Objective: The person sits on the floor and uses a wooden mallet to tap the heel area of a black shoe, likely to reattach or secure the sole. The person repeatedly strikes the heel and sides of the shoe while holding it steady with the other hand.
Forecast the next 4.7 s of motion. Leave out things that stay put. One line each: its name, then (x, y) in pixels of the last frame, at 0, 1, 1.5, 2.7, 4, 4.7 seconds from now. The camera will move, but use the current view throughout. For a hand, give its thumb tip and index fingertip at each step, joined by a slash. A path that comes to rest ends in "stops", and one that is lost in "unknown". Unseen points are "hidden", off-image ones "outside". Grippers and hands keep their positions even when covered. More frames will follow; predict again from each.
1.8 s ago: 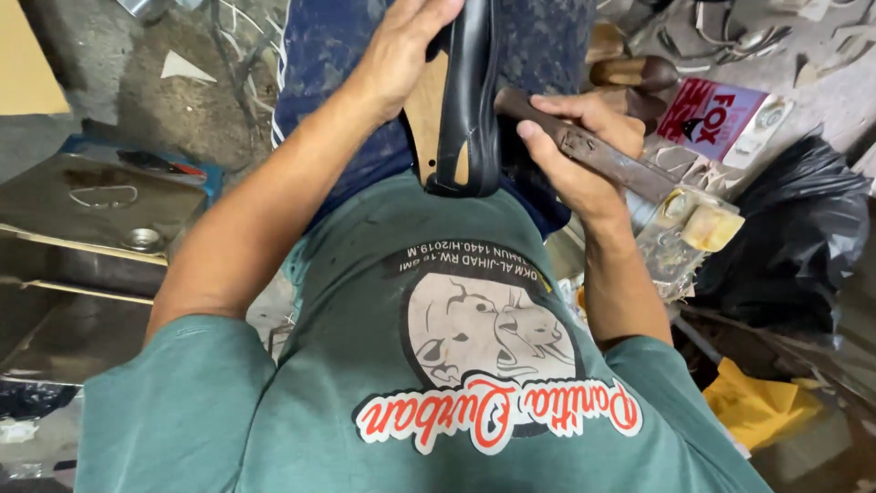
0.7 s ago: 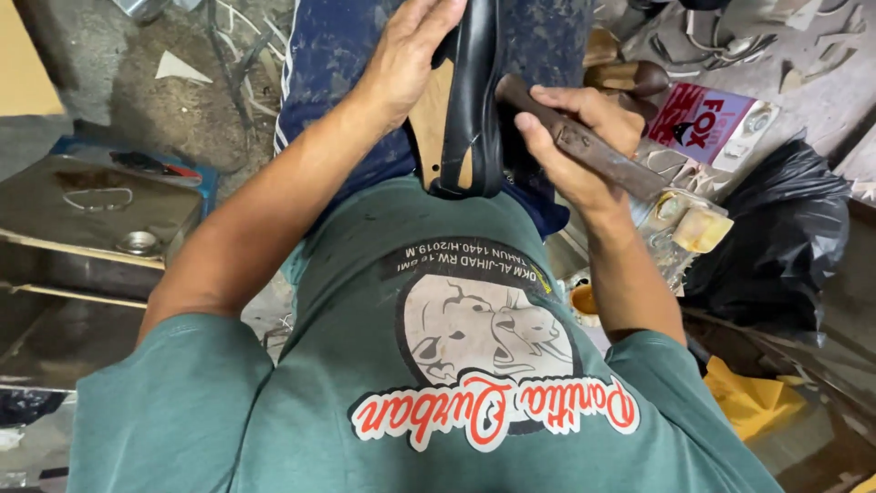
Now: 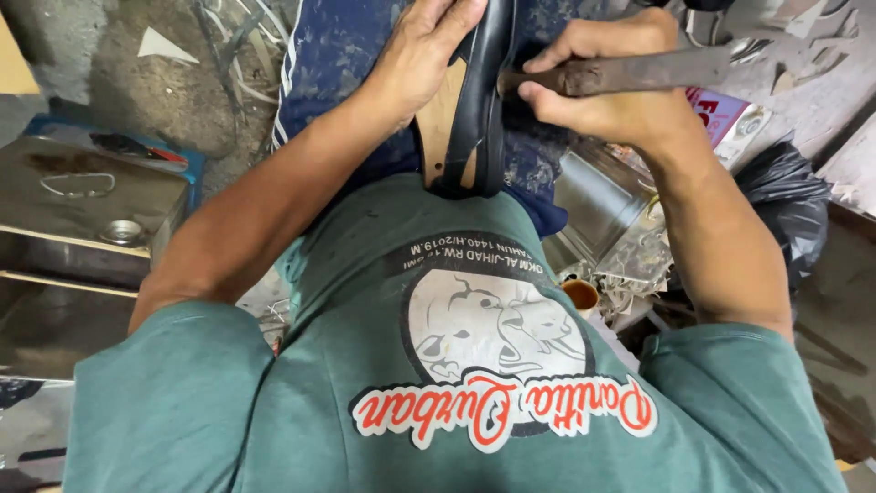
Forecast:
black shoe on a wooden last: (469, 82) (462, 78) hidden (465, 63) (476, 58) (471, 57)
brown cobbler's hammer: (600, 77) (586, 119) (589, 108) (606, 100) (630, 93) (658, 64)
right hand: (515, 88)/(535, 81) (529, 86)/(546, 77) (529, 88)/(548, 78) (547, 72)/(567, 52) (574, 61)/(599, 49) (580, 49)/(598, 31)

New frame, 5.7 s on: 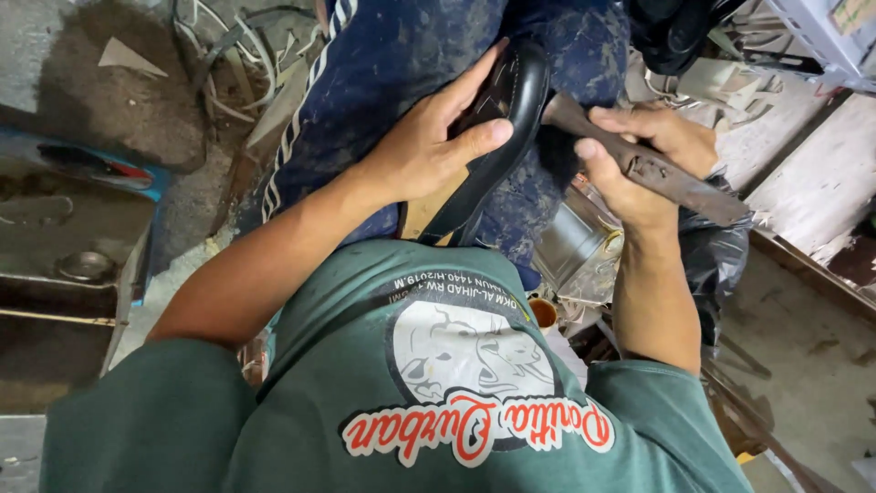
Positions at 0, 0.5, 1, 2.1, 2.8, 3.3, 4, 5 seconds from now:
black shoe on a wooden last: (479, 151) (482, 152) (480, 149) (516, 137) (547, 98) (536, 114) (527, 117) (526, 132)
brown cobbler's hammer: (643, 167) (676, 136) (656, 151) (782, 77) (681, 210) (705, 188) (633, 246) (660, 227)
left hand: (506, 126)/(501, 43) (507, 129)/(503, 43) (505, 132)/(501, 46) (533, 184)/(546, 33) (563, 120)/(614, 21) (534, 155)/(601, 58) (535, 163)/(581, 87) (550, 176)/(573, 102)
right hand: (584, 138)/(603, 118) (580, 123)/(589, 99) (592, 126)/(609, 106) (668, 86)/(680, 57) (647, 164)/(665, 148) (632, 156)/(647, 151) (594, 212)/(608, 196) (613, 199)/(623, 179)

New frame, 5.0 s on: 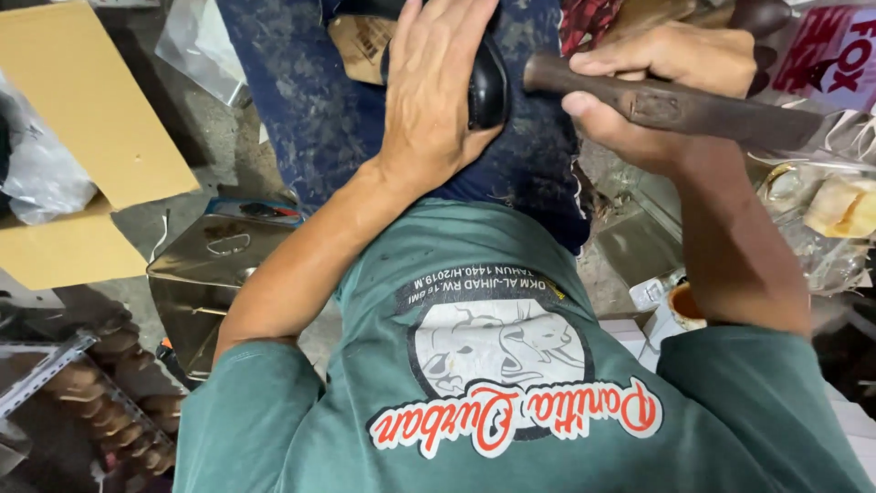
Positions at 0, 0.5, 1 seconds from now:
black shoe on a wooden last: (422, 52) (422, 47) (398, 86)
brown cobbler's hammer: (660, 107) (644, 115) (717, 40)
left hand: (514, 97)/(488, 1) (518, 97)/(491, 2) (411, 196)/(337, 86)
right hand: (567, 91)/(585, 63) (545, 105)/(561, 82) (585, 37)/(600, 11)

